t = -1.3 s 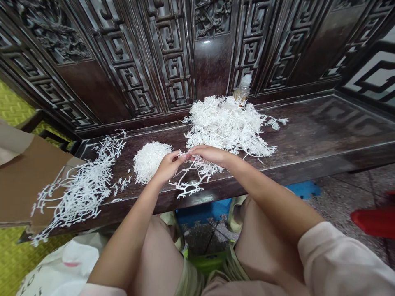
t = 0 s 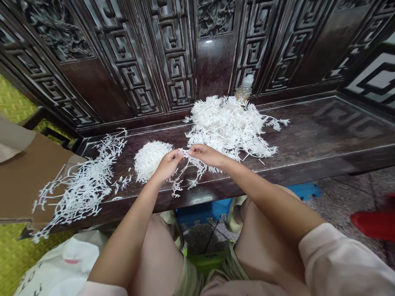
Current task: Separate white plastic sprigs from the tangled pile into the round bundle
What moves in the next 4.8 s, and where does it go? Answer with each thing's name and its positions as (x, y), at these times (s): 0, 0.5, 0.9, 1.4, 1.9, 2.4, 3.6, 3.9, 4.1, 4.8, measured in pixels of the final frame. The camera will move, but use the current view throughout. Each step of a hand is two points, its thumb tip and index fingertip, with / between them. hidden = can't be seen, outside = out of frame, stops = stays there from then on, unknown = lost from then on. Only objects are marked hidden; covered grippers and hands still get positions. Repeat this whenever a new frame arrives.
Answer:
left hand: (183, 152)/(184, 159) (183, 153)/(183, 156) (180, 149)/(183, 155) (130, 163)/(131, 168) (139, 164)/(142, 166) (181, 151)/(175, 142) (189, 153)/(186, 151) (184, 150)/(184, 158) (182, 150)/(183, 159) (180, 151)/(183, 156)
right hand: (188, 152)/(191, 156) (193, 153)/(194, 154) (193, 152)/(193, 154) (195, 150)/(196, 153) (190, 158)/(190, 159) (193, 155)/(192, 153) (185, 160)/(187, 156) (191, 153)/(188, 155) (191, 152)/(190, 157) (187, 157)/(193, 162)

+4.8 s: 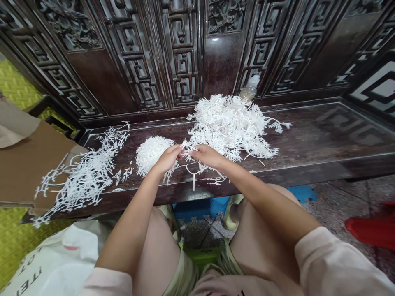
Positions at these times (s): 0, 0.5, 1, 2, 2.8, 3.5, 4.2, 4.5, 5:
white plastic branched sprig: (194, 166) (197, 167) (197, 167) (203, 150) (201, 168) (200, 167) (201, 169) (202, 161) (207, 170)
left hand: (183, 146)/(185, 151) (195, 156)/(193, 155) (187, 152)/(188, 158) (177, 144)/(173, 157) (172, 142)/(169, 146) (177, 144)/(177, 148) (189, 152)/(187, 161) (188, 148)/(187, 158) (155, 145)/(153, 151)
right hand: (190, 152)/(195, 157) (189, 151)/(192, 154) (189, 151)/(192, 154) (206, 142)/(208, 148) (194, 151)/(193, 158) (194, 151)/(193, 157) (194, 149)/(198, 155) (203, 140)/(204, 147) (199, 147)/(198, 155)

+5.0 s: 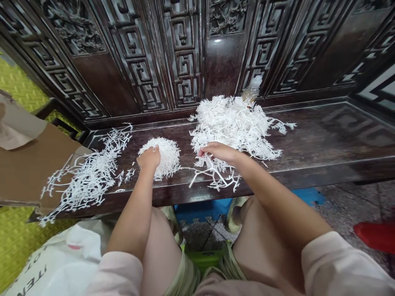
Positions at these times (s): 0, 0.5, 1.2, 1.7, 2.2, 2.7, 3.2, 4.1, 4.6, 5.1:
white plastic branched sprig: (209, 172) (205, 171) (201, 166) (202, 163) (203, 165) (200, 164) (202, 163) (196, 172) (200, 175) (203, 155)
left hand: (156, 146)/(155, 152) (157, 148)/(157, 147) (195, 160)/(191, 166) (192, 155)/(192, 158) (194, 158)/(196, 154) (189, 148)/(191, 150) (190, 146)/(191, 152) (194, 156)/(189, 165) (194, 158)/(188, 170) (175, 146)/(175, 158)
right hand: (201, 149)/(199, 156) (198, 152)/(196, 160) (197, 145)/(196, 151) (198, 146)/(195, 148) (196, 155)/(196, 154) (192, 156)/(193, 156) (193, 154)/(193, 157) (197, 157)/(197, 162) (203, 159)/(203, 162) (207, 142)/(210, 148)

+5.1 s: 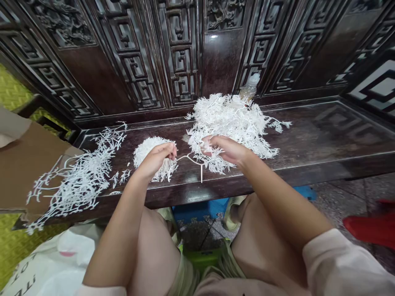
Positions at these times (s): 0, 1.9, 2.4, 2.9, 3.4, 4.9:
white plastic branched sprig: (202, 156) (213, 149) (204, 159) (206, 159) (205, 160) (201, 161)
left hand: (172, 147)/(173, 159) (152, 135)/(159, 147) (160, 141)/(161, 150) (150, 144)/(156, 149) (154, 148)/(157, 146) (195, 151)/(193, 152)
right hand: (206, 143)/(209, 149) (215, 140)/(215, 147) (201, 145)/(202, 152) (201, 145)/(201, 152) (200, 147)/(200, 153) (195, 145)/(195, 146)

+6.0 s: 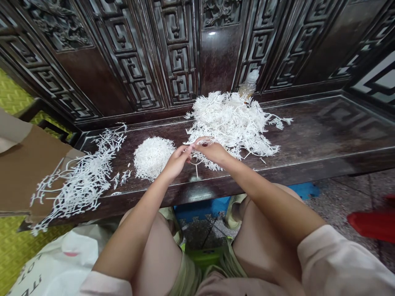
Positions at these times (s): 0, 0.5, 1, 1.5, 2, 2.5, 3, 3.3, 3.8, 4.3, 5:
white plastic branched sprig: (200, 158) (200, 159) (200, 159) (200, 159) (201, 157) (215, 142) (202, 157) (203, 160) (200, 161) (199, 158) (201, 158)
left hand: (192, 147)/(194, 151) (192, 149)/(193, 148) (194, 152)/(193, 146) (185, 143)/(190, 152) (193, 150)/(194, 157) (204, 162)/(203, 173) (158, 151)/(149, 147) (159, 146)/(151, 142) (193, 148)/(193, 157) (191, 150)/(191, 158) (197, 151)/(197, 161)
right hand: (193, 144)/(194, 148) (194, 141)/(199, 152) (195, 141)/(200, 150) (193, 143)/(196, 150) (196, 140)/(197, 145) (217, 129)/(216, 134) (198, 146)/(200, 151) (197, 147)/(199, 151) (191, 147)/(193, 150) (195, 146)/(196, 147) (194, 142)/(194, 148)

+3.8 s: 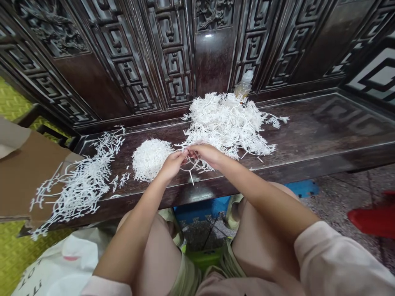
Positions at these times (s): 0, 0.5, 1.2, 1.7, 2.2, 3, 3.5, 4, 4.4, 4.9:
white plastic branched sprig: (196, 162) (195, 159) (197, 159) (198, 152) (202, 146) (198, 160) (196, 165) (195, 164) (199, 153) (214, 139)
left hand: (189, 149)/(189, 158) (187, 151)/(188, 159) (192, 152)/(194, 161) (192, 149)/(191, 162) (175, 149)/(178, 153) (155, 148)/(154, 146) (192, 157)/(191, 155) (194, 155)/(192, 164) (196, 152)/(193, 165) (207, 166)/(202, 180)
right hand: (186, 148)/(189, 151) (191, 147)/(192, 147) (189, 143)/(190, 149) (192, 136)/(199, 145) (203, 131)/(208, 141) (193, 141)/(194, 147) (190, 143)/(190, 147) (190, 143)/(193, 148) (194, 136)/(198, 145) (219, 122)/(218, 130)

